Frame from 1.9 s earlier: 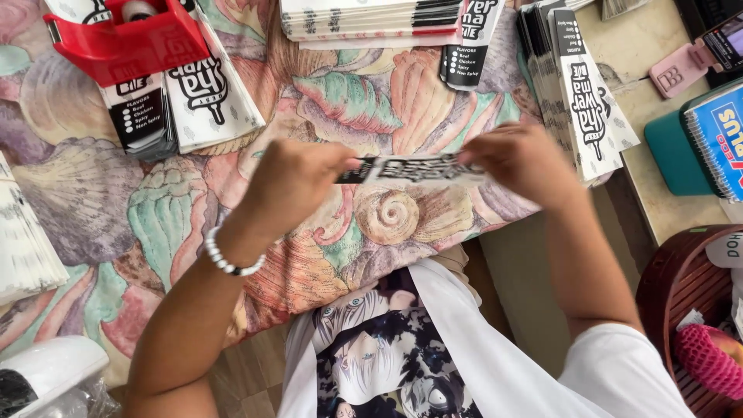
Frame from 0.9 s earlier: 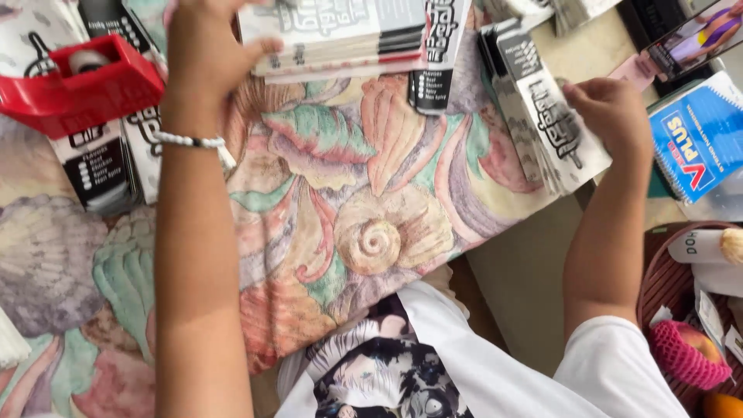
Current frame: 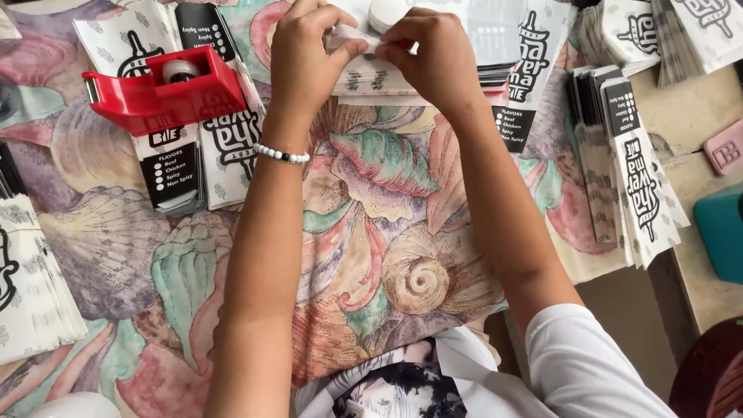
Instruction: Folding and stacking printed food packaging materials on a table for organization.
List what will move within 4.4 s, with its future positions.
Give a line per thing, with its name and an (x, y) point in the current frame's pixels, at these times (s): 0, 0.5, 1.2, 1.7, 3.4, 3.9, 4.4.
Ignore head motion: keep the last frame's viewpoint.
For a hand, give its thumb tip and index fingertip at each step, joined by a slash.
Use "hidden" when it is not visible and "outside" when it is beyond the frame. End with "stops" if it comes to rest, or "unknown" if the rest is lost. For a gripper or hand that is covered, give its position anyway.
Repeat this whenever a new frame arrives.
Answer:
printed shawarma wrapper sheet: (424, 33) (414, 33) (414, 36) (418, 37) (416, 32) (440, 43) (464, 54)
left hand: (364, 42)/(350, 23) (355, 41)/outside (346, 29)/(324, 16) (347, 30)/(330, 24) (357, 4)/outside unknown
right hand: (379, 45)/(382, 47) (395, 18)/(402, 23) (362, 47)/(372, 42) (367, 38)/(373, 40) unknown

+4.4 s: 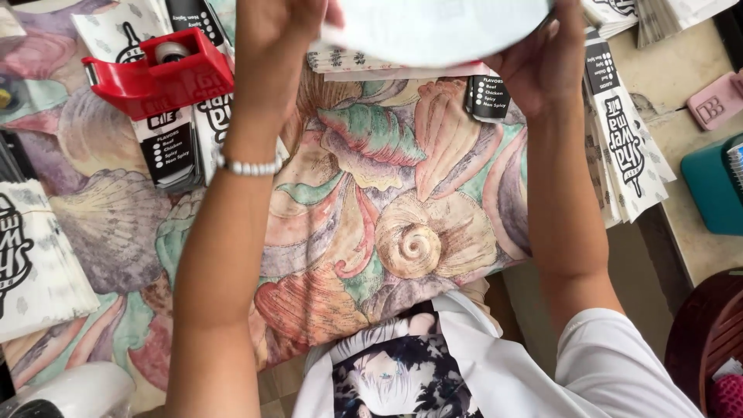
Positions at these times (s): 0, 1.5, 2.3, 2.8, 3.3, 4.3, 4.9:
printed shawarma wrapper sheet: (435, 29) (388, 94) (389, 97) (378, 97) (390, 128) (409, 234) (410, 236)
right hand: (534, 2)/outside (451, 95)/(469, 29) (473, 86)/(495, 20) (413, 44)/(417, 37) (428, 55)/(423, 64) (392, 173)/(392, 176) (403, 185)/(380, 176)

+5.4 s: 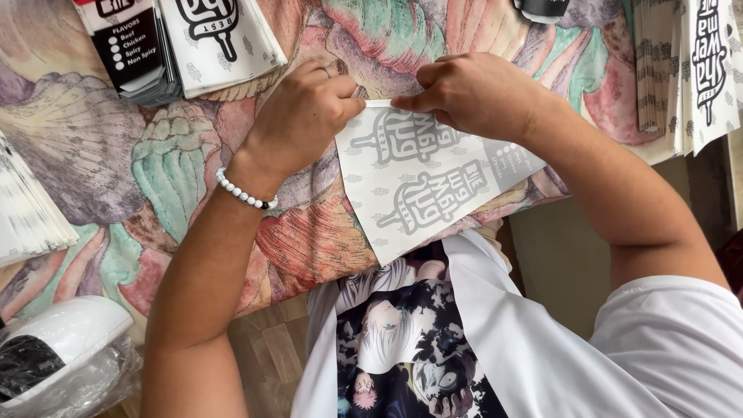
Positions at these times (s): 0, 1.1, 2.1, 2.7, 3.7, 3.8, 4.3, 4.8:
left hand: (357, 106)/(351, 112) (328, 126)/(321, 114) (375, 141)/(393, 104) (376, 142)/(397, 104) (385, 133)/(428, 98) (388, 131)/(430, 99) (389, 131)/(431, 99) (380, 120)/(420, 97)
right hand: (430, 104)/(394, 104) (440, 93)/(379, 99) (508, 85)/(487, 87) (533, 91)/(497, 93) (518, 105)/(470, 93) (516, 103)/(463, 93) (515, 104)/(466, 96) (572, 111)/(535, 96)

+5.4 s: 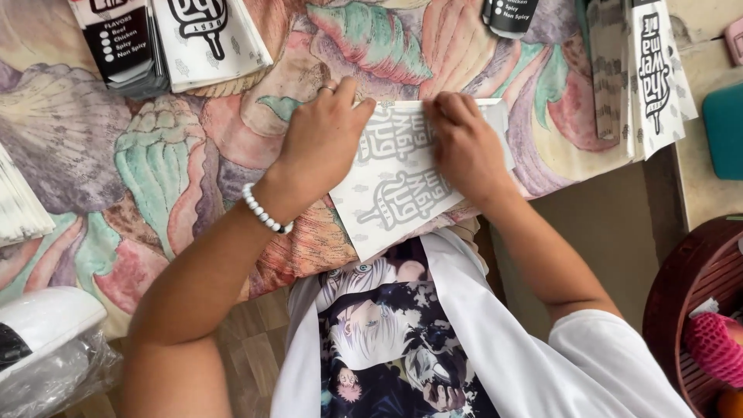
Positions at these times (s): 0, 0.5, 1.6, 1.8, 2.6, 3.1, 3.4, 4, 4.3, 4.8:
printed shawarma wrapper sheet: (406, 165) (409, 168) (406, 165) (405, 166) (401, 165) (416, 166) (423, 163) (441, 64) (420, 56) (448, 134)
left hand: (345, 119)/(362, 113) (345, 125)/(366, 112) (346, 129)/(362, 101) (336, 128)/(357, 98) (349, 123)/(354, 105) (414, 132)/(405, 74) (414, 127)/(405, 106) (376, 85)/(380, 70) (360, 92)/(364, 72) (365, 126)/(357, 84)
right hand: (439, 126)/(425, 101) (423, 122)/(420, 116) (403, 116)/(391, 119) (465, 106)/(458, 100) (476, 110)/(464, 105) (525, 125)/(512, 81) (548, 129)/(548, 92) (473, 115)/(490, 76) (464, 94)/(462, 96) (452, 82)/(468, 77)

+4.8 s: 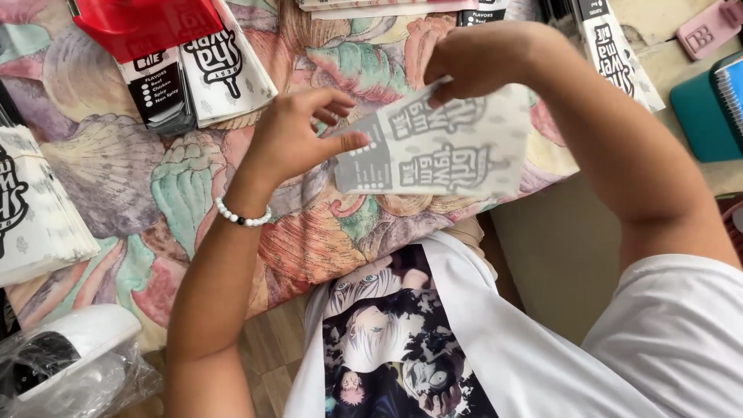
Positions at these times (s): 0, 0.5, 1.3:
printed shawarma wrapper sheet: (434, 142) (415, 139) (430, 137)
left hand: (361, 138)/(353, 107) (334, 120)/(336, 116) (365, 184)/(368, 179)
right hand: (433, 99)/(447, 94) (405, 103)/(403, 81) (392, 203)/(388, 189)

